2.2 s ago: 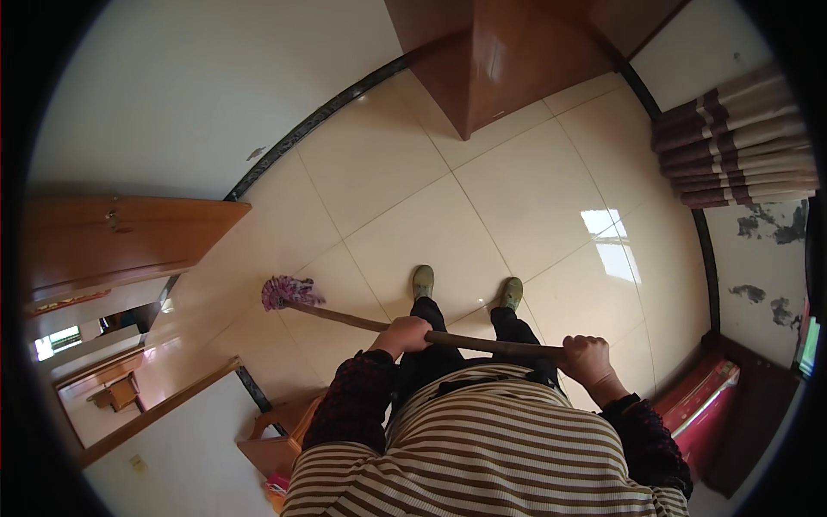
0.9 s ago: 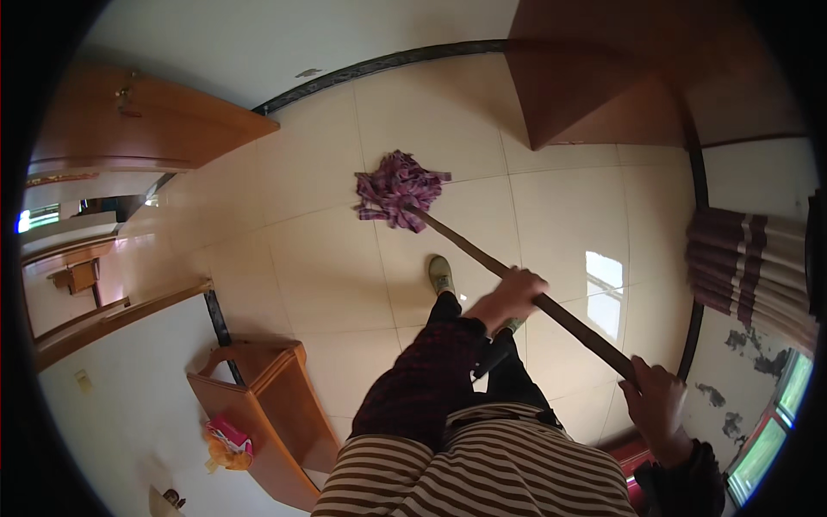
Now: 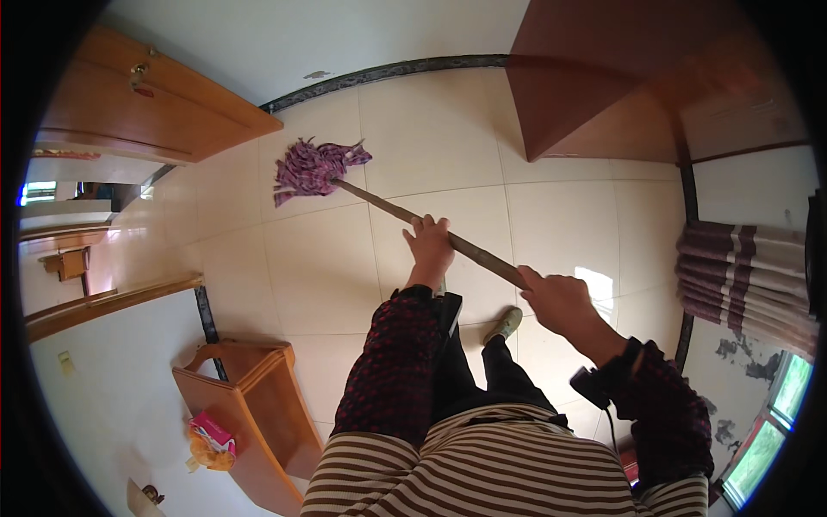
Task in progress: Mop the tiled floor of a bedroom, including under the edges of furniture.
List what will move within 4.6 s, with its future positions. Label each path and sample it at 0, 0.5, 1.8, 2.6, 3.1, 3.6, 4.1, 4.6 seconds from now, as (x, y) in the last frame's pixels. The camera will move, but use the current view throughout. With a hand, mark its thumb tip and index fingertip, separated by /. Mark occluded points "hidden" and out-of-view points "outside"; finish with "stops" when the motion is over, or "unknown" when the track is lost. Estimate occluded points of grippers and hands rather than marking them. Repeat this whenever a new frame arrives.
wooden-handled mop with purple cloth strips: (339, 184) (465, 239) (382, 130) (544, 241) (512, 131) (482, 76) (464, 55) (470, 32)
left hand: (447, 239)/(448, 226) (585, 376)/(586, 366) (498, 218)/(503, 206) (576, 417)/(579, 415) (518, 239)/(521, 227) (321, 307)/(315, 305) (359, 245)/(354, 241) (546, 112)/(565, 88)
right hand: (527, 297)/(527, 275) (645, 441)/(653, 418) (552, 266)/(552, 254) (610, 480)/(610, 470) (587, 327)/(592, 311) (617, 175)/(624, 163) (621, 154)/(627, 153) (639, 115)/(641, 114)

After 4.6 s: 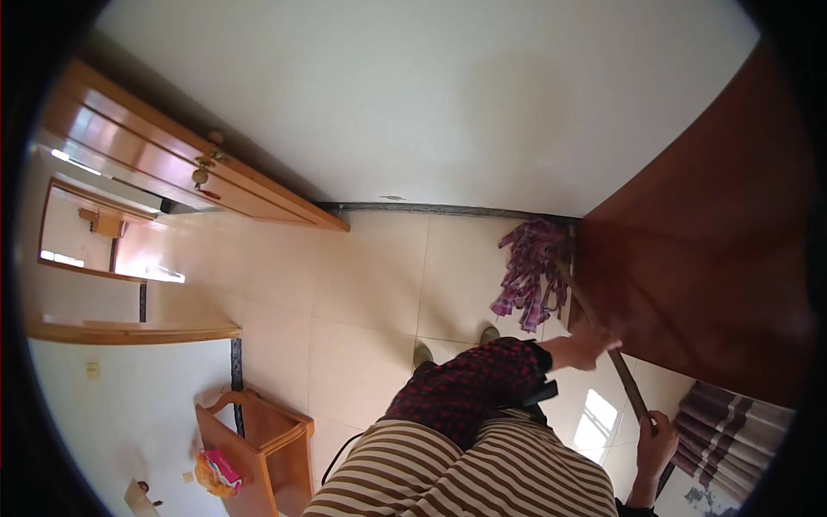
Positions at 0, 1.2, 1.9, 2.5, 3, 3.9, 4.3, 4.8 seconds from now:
wooden-handled mop with purple cloth strips: (558, 265) (380, 242) (277, 254) (315, 274) (411, 301) (247, 249) (244, 254) (313, 261)
left hand: (591, 365)/(617, 343) (504, 269)/(501, 263) (346, 260)/(344, 254) (447, 310)/(448, 306) (579, 355)/(581, 342) (306, 264)/(305, 256) (323, 271)/(320, 261) (459, 273)/(461, 268)
right hand: (648, 421)/(652, 417) (565, 241)/(567, 240) (349, 257)/(352, 250) (485, 335)/(486, 336) (636, 379)/(630, 350) (306, 270)/(310, 262) (328, 283)/(332, 282) (515, 283)/(514, 276)

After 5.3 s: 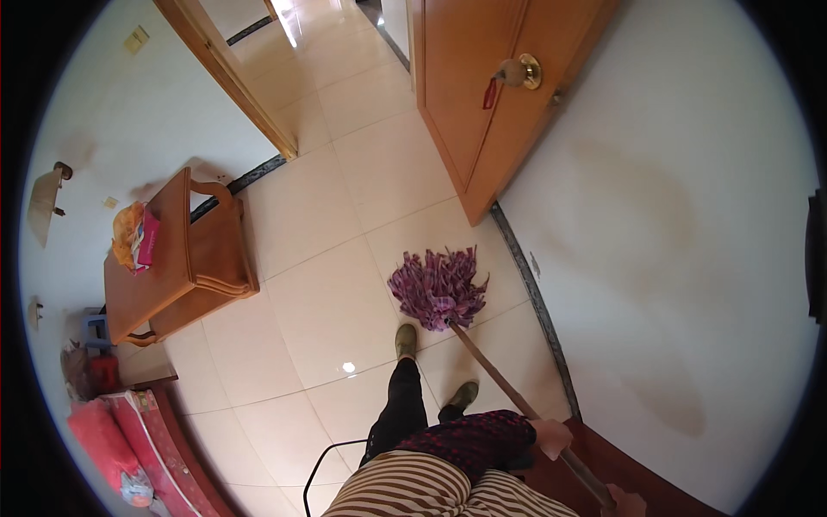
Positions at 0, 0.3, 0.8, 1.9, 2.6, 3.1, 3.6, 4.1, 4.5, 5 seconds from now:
wooden-handled mop with purple cloth strips: (454, 323) (405, 274) (345, 182) (435, 331) (385, 175) (414, 243) (455, 329) (432, 210) (400, 119) (408, 154)
left hand: (552, 454)/(557, 449) (498, 405)/(501, 404) (407, 263)/(410, 260) (503, 487)/(510, 478) (441, 266)/(442, 258) (505, 383)/(511, 375) (478, 451)/(494, 440) (471, 319)/(485, 307) (457, 203)/(464, 190) (474, 290)/(484, 278)
right hand: (606, 504)/(611, 481) (550, 469)/(555, 448) (426, 310)/(435, 300) outside/(534, 513) (445, 298)/(450, 284) (529, 429)/(530, 408) outside/(532, 514) (511, 412)/(519, 394) (474, 205)/(479, 202) (494, 318)/(494, 302)

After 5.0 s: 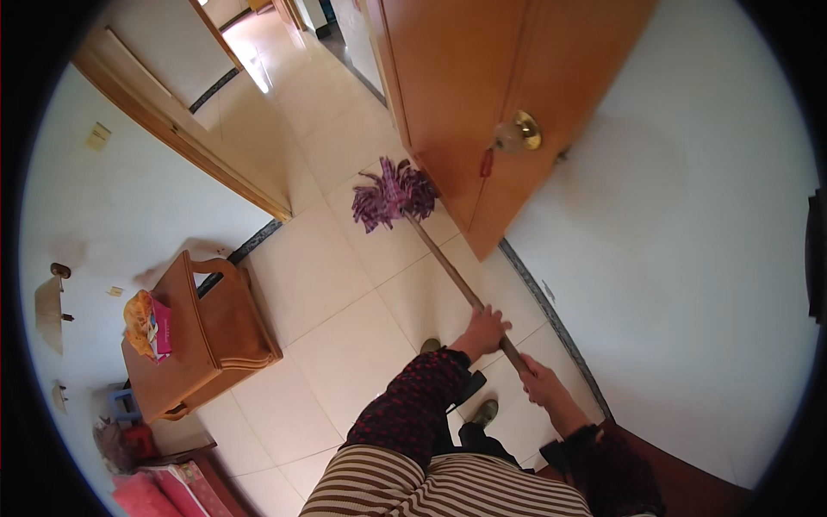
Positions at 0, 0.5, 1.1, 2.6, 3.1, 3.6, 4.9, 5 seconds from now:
wooden-handled mop with purple cloth strips: (411, 218) (467, 336) (398, 244) (456, 389) (361, 283) (330, 266) (328, 264) (326, 259)
left hand: (498, 343)/(506, 329) (545, 473)/(547, 465) (472, 342)/(477, 342) (566, 495)/(565, 484) (434, 369)/(441, 365) (416, 341)/(415, 332) (402, 352)/(405, 350) (393, 338)/(397, 335)
right hand: (521, 374)/(519, 355) (595, 516)/(596, 503) (512, 404)/(516, 380) outside/(603, 512) (460, 424)/(466, 406) (448, 411)/(454, 382) (421, 421)/(424, 427) (410, 405)/(413, 412)

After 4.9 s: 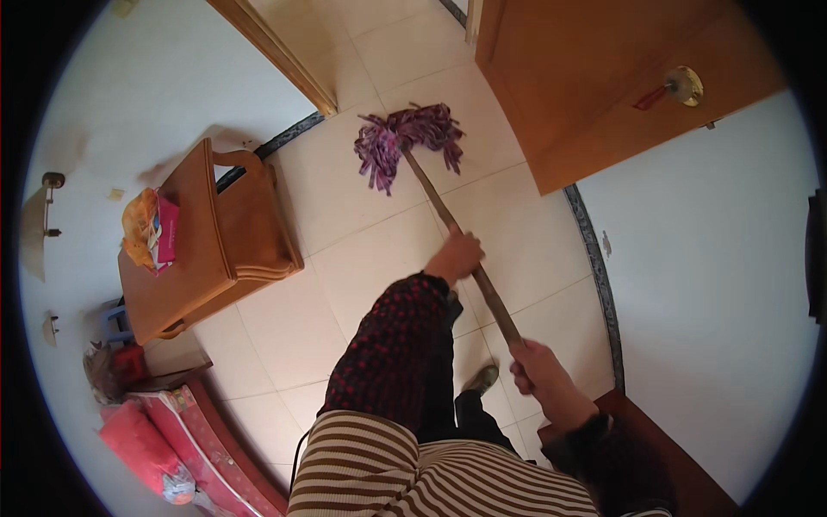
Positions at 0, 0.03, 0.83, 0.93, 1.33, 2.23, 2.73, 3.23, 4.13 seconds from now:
wooden-handled mop with purple cloth strips: (410, 158) (409, 151) (447, 259) (453, 287) (455, 347) (362, 197) (420, 264) (423, 341) (378, 242)
left hand: (471, 276)/(475, 274) (464, 258)/(468, 256) (516, 394)/(519, 392) (531, 419)/(532, 417) (522, 465)/(524, 461) (421, 279)/(426, 274) (438, 379)/(440, 378) (466, 486)/(469, 476) (410, 335)/(411, 336)
right hand: (515, 360)/(517, 367) (507, 340)/(508, 348) (557, 486)/(566, 469) (571, 500)/(580, 484) outside/(556, 513) (456, 436)/(457, 428) (475, 497)/(483, 490) outside (425, 462)/(423, 464)

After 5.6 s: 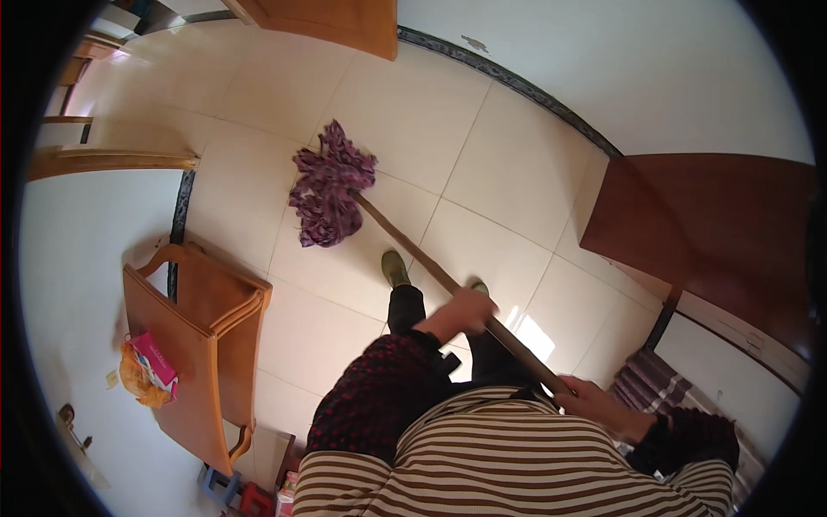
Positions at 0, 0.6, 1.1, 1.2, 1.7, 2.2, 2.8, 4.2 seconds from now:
wooden-handled mop with purple cloth strips: (357, 196) (308, 157) (450, 232) (483, 250) (505, 231) (426, 161) (466, 206) (292, 153)
left hand: (478, 322)/(485, 318) (349, 224)/(352, 210) (525, 332)/(528, 327) (560, 364)/(561, 361) (532, 373)/(536, 369) (446, 248)/(450, 243) (531, 316)/(535, 313) (371, 220)/(375, 209)
right hand: (555, 396)/(546, 388) (413, 308)/(415, 314) (621, 430)/(624, 416) (637, 450)/(643, 440) (579, 473)/(592, 454) (543, 388)/(545, 357) (599, 398)/(607, 378) (427, 292)/(429, 269)

